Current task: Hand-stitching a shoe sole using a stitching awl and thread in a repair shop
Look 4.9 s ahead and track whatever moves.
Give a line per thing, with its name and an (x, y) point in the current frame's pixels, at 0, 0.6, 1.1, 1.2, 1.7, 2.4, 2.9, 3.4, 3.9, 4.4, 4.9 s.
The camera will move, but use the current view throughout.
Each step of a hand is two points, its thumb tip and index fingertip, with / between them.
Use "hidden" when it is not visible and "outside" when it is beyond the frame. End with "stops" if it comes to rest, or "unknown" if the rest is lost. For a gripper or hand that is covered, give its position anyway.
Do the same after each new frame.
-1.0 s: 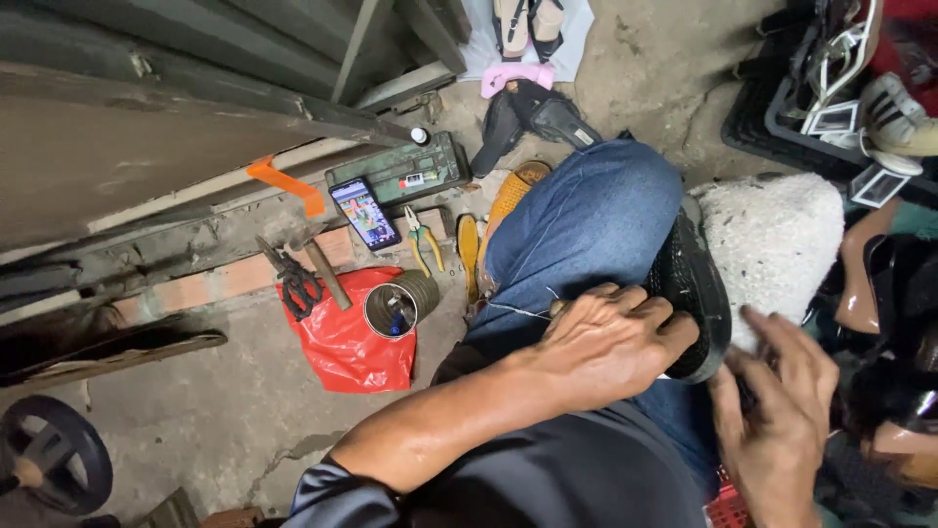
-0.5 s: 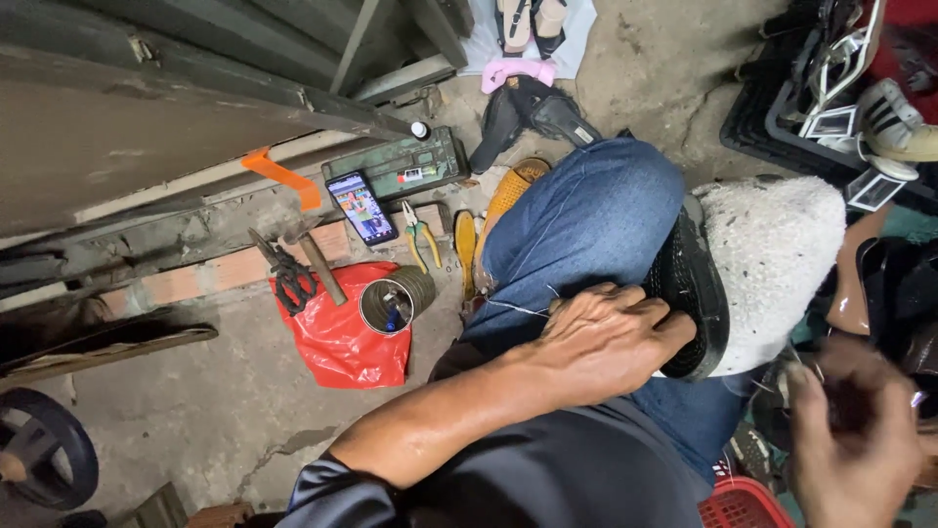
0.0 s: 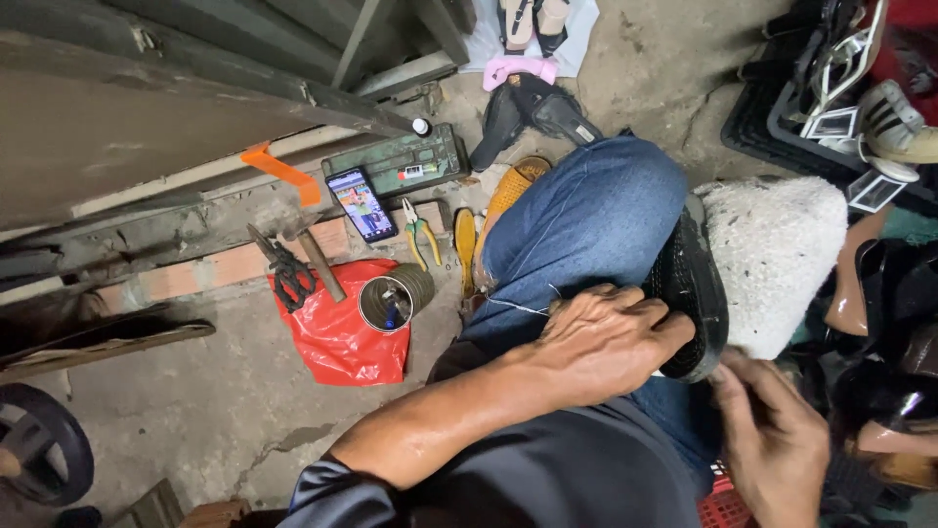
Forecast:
black shoe with stitched sole: (690, 290) (690, 288) (688, 292) (689, 291) (670, 283) (679, 290) (700, 294) (716, 292) (713, 294) stops
white thread: (525, 308) (525, 308) (525, 310) (525, 309) (601, 308) (612, 320) (553, 316) (561, 313) (561, 314) (565, 320) (549, 311)
stitching awl: hidden hidden hidden hidden hidden (773, 449) (733, 414) (762, 417) (774, 415) stops
left hand: (657, 342)/(662, 337) (656, 342)/(663, 335) (654, 341)/(661, 336) (650, 340)/(658, 336) (625, 347)/(566, 312) (609, 321)/(603, 318) (674, 355)/(684, 355) (705, 331)/(689, 328) (699, 350)/(718, 322) (694, 410)/(679, 405) (371, 271)/(355, 293)
right hand: (720, 375)/(720, 355) (726, 357)/(735, 333) (720, 361)/(732, 332) (718, 368)/(730, 333) (727, 367)/(740, 333) (799, 495)/(776, 476) (699, 378)/(743, 347) (736, 380)/(746, 376) (736, 383)/(752, 385) stops

